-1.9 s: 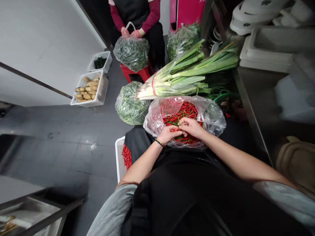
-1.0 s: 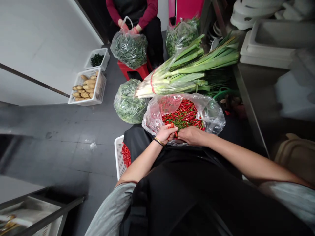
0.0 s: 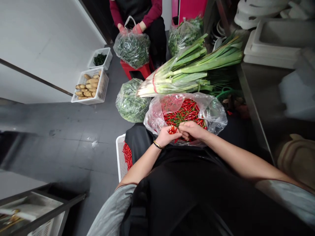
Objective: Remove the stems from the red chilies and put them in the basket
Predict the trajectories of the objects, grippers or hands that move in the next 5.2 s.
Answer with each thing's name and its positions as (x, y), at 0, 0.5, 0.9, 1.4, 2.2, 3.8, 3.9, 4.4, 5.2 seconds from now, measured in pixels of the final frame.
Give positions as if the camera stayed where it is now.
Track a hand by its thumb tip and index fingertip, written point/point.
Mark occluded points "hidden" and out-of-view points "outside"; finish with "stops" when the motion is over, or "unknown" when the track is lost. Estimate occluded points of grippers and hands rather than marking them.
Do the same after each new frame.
handful of red chilies: (172, 132) (166, 128) (170, 130) (169, 129) (168, 128) hidden hidden hidden hidden
left hand: (184, 136)/(178, 135) (174, 125)/(171, 126) (179, 129)/(175, 129) (176, 123)/(175, 125) (176, 123)/(173, 125) (125, 135)/(121, 133) (127, 126)/(129, 126) (182, 137)/(182, 140) (193, 120)/(190, 120)
right hand: (178, 126)/(182, 135) (178, 117)/(180, 117) (176, 129)/(180, 130) (176, 130)/(181, 131) (176, 126)/(178, 125) (192, 115)/(192, 115) (189, 119)/(188, 118) (181, 136)/(187, 142) (193, 117)/(194, 115)

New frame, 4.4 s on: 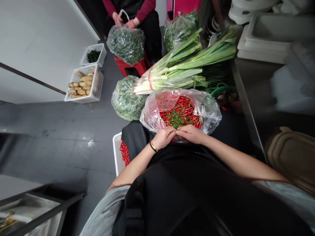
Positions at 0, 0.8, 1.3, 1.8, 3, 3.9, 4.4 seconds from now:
handful of red chilies: hidden hidden (178, 115) (159, 94) (174, 128) (175, 128) (172, 124)
left hand: (176, 133)/(177, 136) (188, 117)/(185, 117) (182, 112)/(181, 114) (165, 85)/(163, 88) (182, 121)/(176, 125) (185, 131)/(177, 131) (179, 118)/(175, 124)
right hand: (176, 132)/(182, 139) (188, 113)/(189, 112) (184, 114)/(184, 117) (191, 107)/(192, 107) (179, 127)/(178, 128) (177, 117)/(183, 123) (175, 131)/(179, 136)

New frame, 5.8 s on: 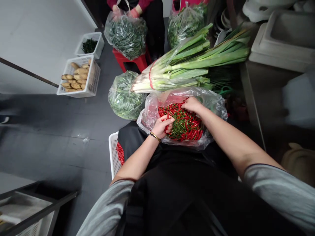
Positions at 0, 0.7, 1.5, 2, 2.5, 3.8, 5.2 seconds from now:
handful of red chilies: (167, 123) (166, 126) (171, 125) (173, 135) (170, 137) (172, 127) (173, 138)
left hand: (175, 119)/(172, 120) (173, 121)/(170, 125) (181, 128)/(174, 129) (182, 138)/(176, 140) (176, 134)/(177, 136) (180, 129)/(179, 126) (178, 145)/(175, 143)

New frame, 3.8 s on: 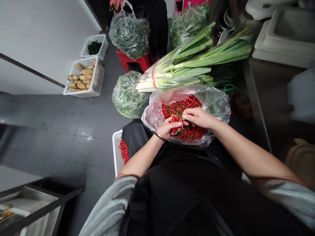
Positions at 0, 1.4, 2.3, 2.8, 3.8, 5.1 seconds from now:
handful of red chilies: (175, 123) (177, 133) (169, 128) (178, 125) hidden hidden
left hand: (183, 124)/(182, 122) (182, 139)/(178, 138) (174, 128)/(175, 130) (185, 124)/(185, 123) unknown
right hand: (182, 117)/(186, 123) (184, 131)/(188, 138) (186, 111)/(186, 109) (185, 115)/(185, 118) (191, 114)/(193, 113) (163, 129)/(162, 125)

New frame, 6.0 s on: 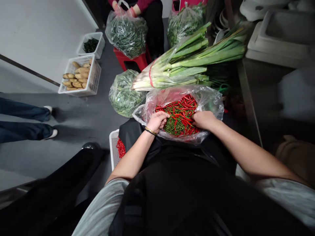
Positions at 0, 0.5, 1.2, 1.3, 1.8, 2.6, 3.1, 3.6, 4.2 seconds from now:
handful of red chilies: hidden (175, 132) (171, 126) (170, 125) (164, 125) (178, 147) (163, 125) (173, 129) (163, 122)
left hand: (170, 115)/(169, 118) (176, 122)/(175, 129) (177, 120)/(174, 126) (172, 118)/(171, 125) (168, 120)/(168, 122) (187, 153)/(183, 153) (171, 122)/(171, 122) (179, 122)/(176, 127) (171, 117)/(167, 119)
right hand: (193, 121)/(196, 120) (184, 138)/(182, 140) (180, 138)/(181, 138) (180, 128)/(181, 127) (185, 110)/(187, 111) (187, 131)/(189, 135) (186, 124)/(187, 124) (183, 132)/(186, 137) (185, 127)/(189, 133)

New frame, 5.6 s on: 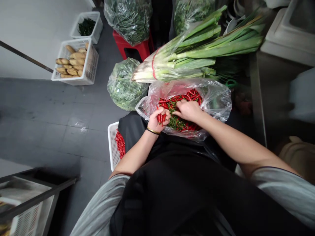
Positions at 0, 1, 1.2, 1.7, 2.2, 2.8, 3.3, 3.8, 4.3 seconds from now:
handful of red chilies: (161, 118) (179, 128) (181, 135) (172, 134) (165, 115) (173, 117) (166, 113) (172, 119) (165, 112)
left hand: (163, 107)/(161, 114) (190, 132)/(179, 134) (190, 142)/(184, 142) (181, 134)/(176, 137) (177, 114)/(169, 115) (186, 119)/(176, 121) (174, 117)/(173, 115) (173, 120)/(170, 122) (178, 116)/(173, 116)
right hand: (175, 115)/(179, 108) (186, 121)/(187, 124) (182, 130)/(188, 137) (181, 118)/(185, 117) (175, 111)/(179, 112) (178, 113)/(181, 118) (179, 117)/(178, 117) (179, 119)/(180, 121) (189, 114)/(194, 115)

